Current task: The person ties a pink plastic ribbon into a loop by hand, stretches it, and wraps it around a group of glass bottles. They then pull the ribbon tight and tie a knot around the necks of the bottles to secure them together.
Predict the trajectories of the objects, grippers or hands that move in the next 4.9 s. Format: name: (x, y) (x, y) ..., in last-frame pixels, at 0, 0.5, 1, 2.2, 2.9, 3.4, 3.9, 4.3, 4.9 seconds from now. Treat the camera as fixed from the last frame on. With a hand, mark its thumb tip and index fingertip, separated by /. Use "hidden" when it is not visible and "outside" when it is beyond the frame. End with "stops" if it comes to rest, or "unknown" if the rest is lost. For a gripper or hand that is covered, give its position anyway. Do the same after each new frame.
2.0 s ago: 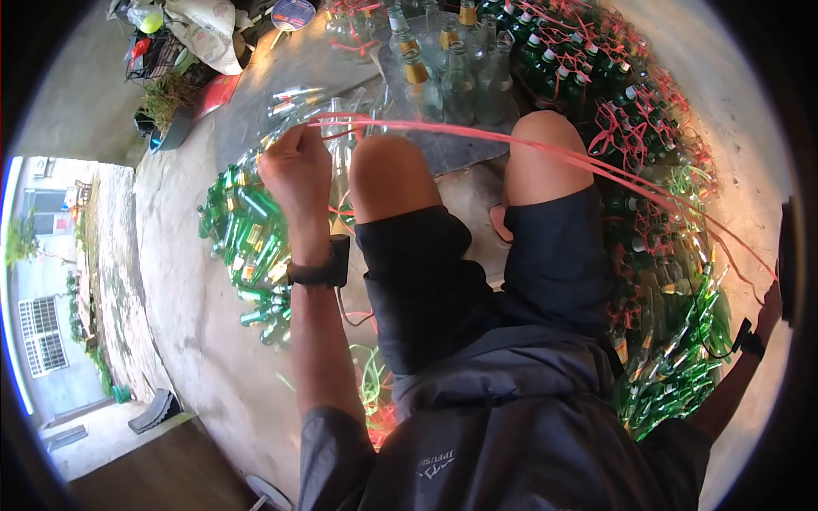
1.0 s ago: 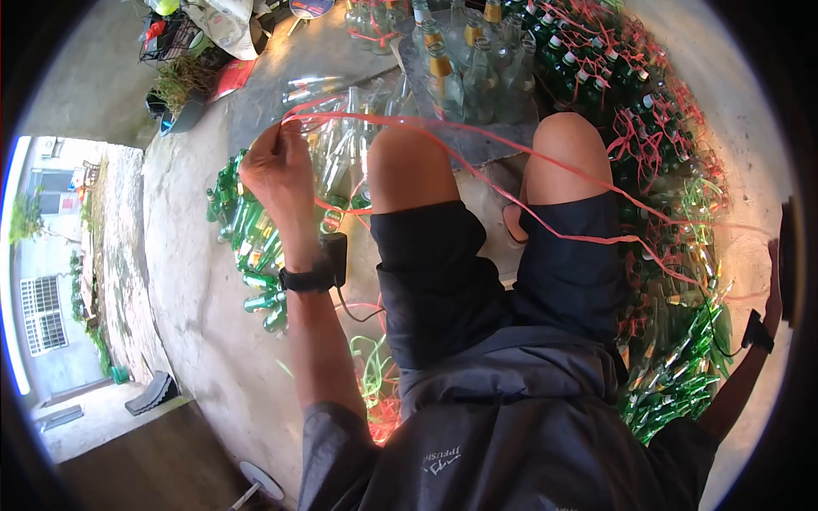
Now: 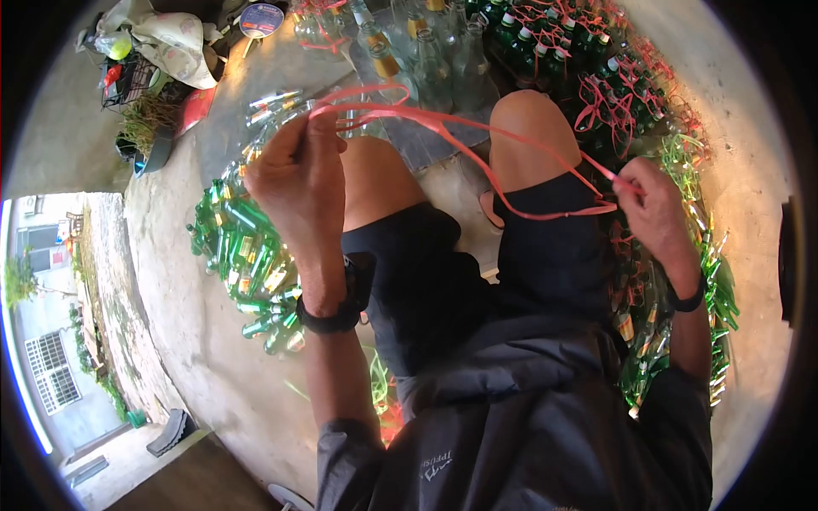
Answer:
pink plastic ribbon: (447, 120) (461, 113) (482, 114) (536, 132) (539, 134) (535, 188) (506, 206) (469, 150) (425, 187)
left hand: (322, 111)/(327, 116) (349, 106)/(350, 112) (355, 111)/(355, 118) (498, 148)/(494, 132) (343, 219)/(341, 236) (321, 236)/(327, 258) (495, 209)/(488, 213) (328, 248)/(331, 260) (353, 257)/(356, 262)
right hand: (624, 183)/(630, 182) (562, 220)/(568, 209) (634, 168)/(640, 171) (574, 132)/(567, 121) (677, 95)/(665, 88) (654, 125)/(653, 115) (518, 214)/(515, 194) (651, 68)/(641, 64) (586, 103)/(577, 58)

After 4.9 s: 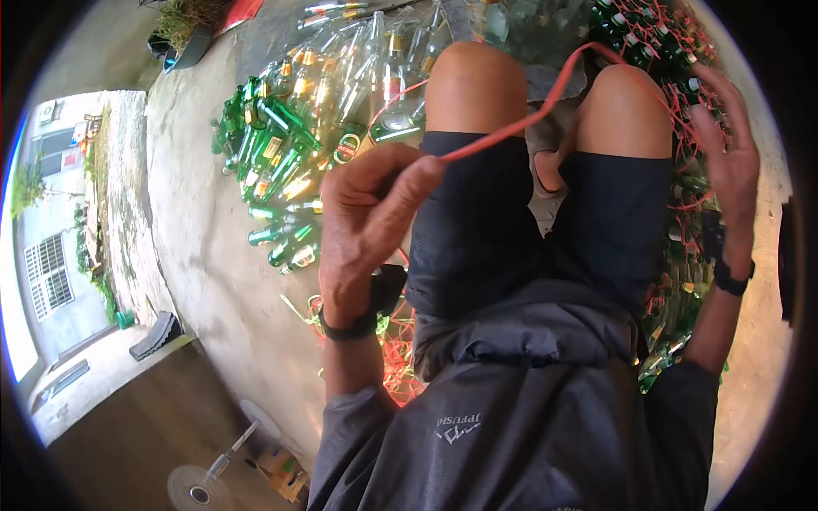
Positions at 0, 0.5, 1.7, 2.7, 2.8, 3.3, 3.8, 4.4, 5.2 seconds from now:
pink plastic ribbon: (543, 112) (514, 118) (658, 103) outside outside outside outside (572, 18) (460, 31)
left hand: (438, 163)/(433, 173) (416, 152)/(418, 160) (581, 75)/(568, 109) outside outside outside outside (456, 5)/(460, 15) (461, 42)/(464, 49)
right hand: (699, 108)/(700, 67) (602, 109)/(601, 117) (700, 123)/(688, 85) (713, 59)/(710, 73) (711, 53)/(707, 68) unknown

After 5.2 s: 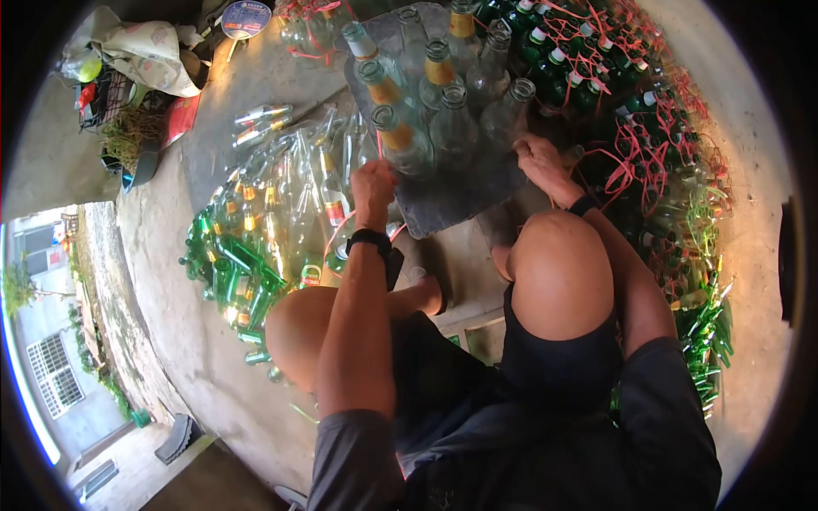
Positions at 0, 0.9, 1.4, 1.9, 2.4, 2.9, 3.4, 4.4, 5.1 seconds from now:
pink plastic ribbon: (383, 151) (438, 199) (468, 183) (491, 171) stops
left hand: (387, 162)/(393, 170) (434, 188)/(441, 192) (485, 184)/(494, 186) (518, 170)/(526, 172) (517, 161)/(525, 165) (514, 163)/(519, 162) (514, 164)/(512, 160) (516, 169)/(514, 159) (515, 159)/(517, 158)
right hand: (519, 140)/(516, 146) (519, 173)/(519, 187) (537, 176)/(536, 186) (533, 188)/(531, 206) (539, 189)/(530, 192) (540, 159)/(531, 167) (543, 156)/(536, 167) (543, 152)/(538, 166) (527, 145)/(525, 156)

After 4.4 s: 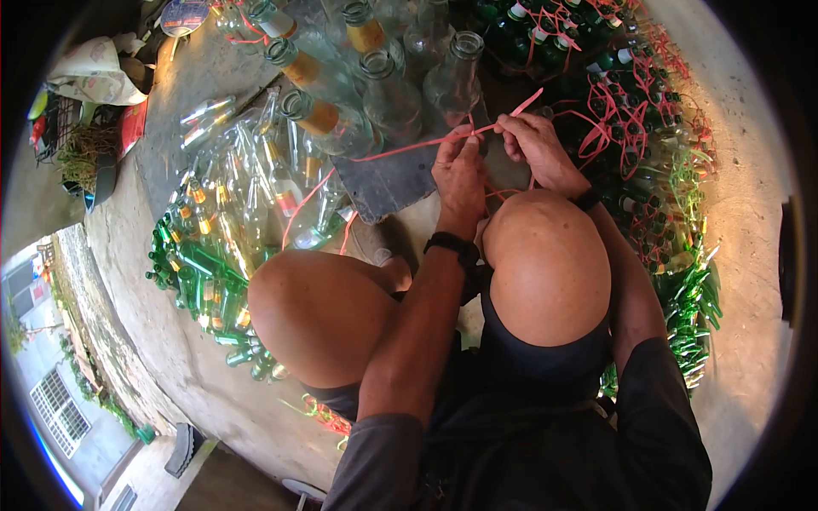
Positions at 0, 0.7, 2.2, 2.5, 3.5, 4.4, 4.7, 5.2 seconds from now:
pink plastic ribbon: (454, 138) (446, 139) (450, 137) (446, 133) (440, 133) stops
left hand: (473, 137)/(471, 126) (472, 127)/(474, 125) (471, 124)/(474, 135) (468, 121)/(469, 130) (455, 127)/(453, 135) (452, 128)/(451, 132) (448, 131)/(451, 130) (455, 127)/(460, 131)
right hand: (504, 116)/(499, 132) (484, 110)/(482, 122) (486, 130)/(485, 131) (486, 117)/(490, 118) (479, 110)/(470, 109) (482, 103)/(481, 107) (484, 106)/(482, 109) (488, 137)/(485, 140)

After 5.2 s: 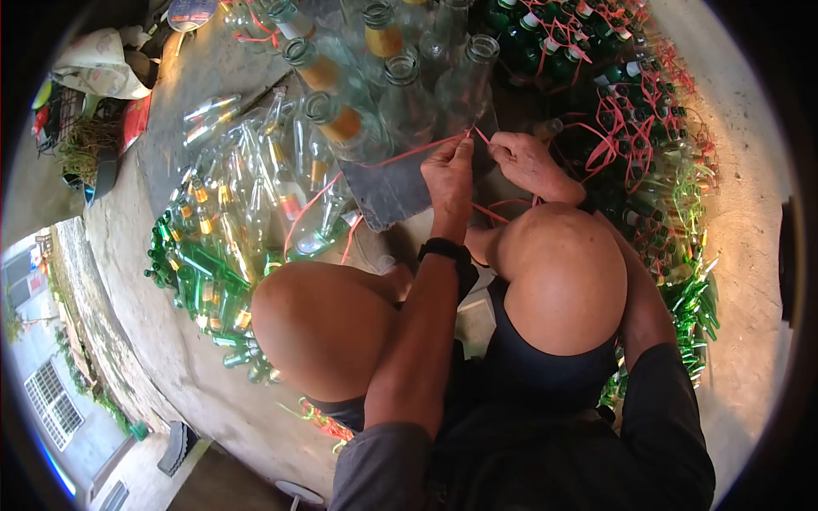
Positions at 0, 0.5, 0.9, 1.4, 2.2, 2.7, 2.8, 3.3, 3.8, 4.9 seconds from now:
right hand: (498, 148)/(495, 150) (493, 167)/(497, 172) (483, 126)/(481, 132) (474, 133)/(477, 139) (475, 133)/(477, 141) (474, 135)/(473, 142) (474, 133)/(473, 140) (477, 136)/(473, 141) (477, 136)/(474, 140) (480, 134)/(480, 133)

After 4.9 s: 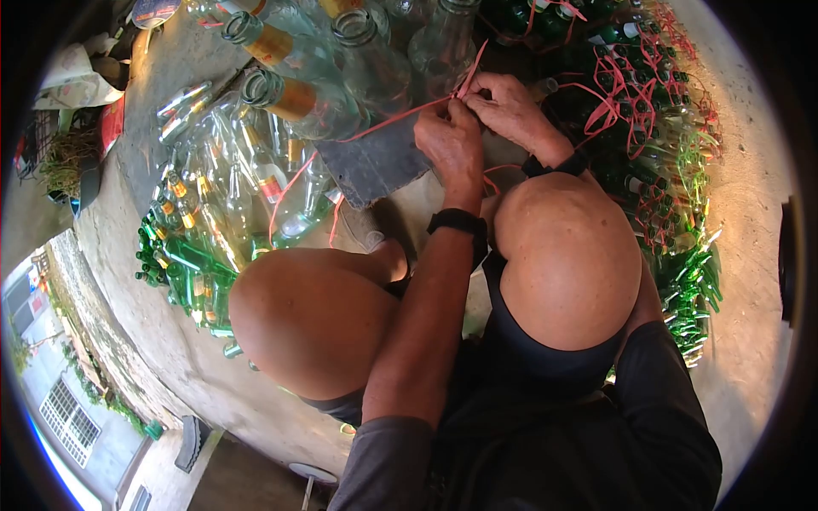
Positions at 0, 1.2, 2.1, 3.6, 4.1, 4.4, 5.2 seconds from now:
right hand: (465, 97)/(465, 96) (471, 101)/(457, 104) (467, 102)/(456, 103) (475, 99)/(471, 109) (470, 99)/(466, 107) (476, 96)/(478, 108) (465, 82)/(463, 93)

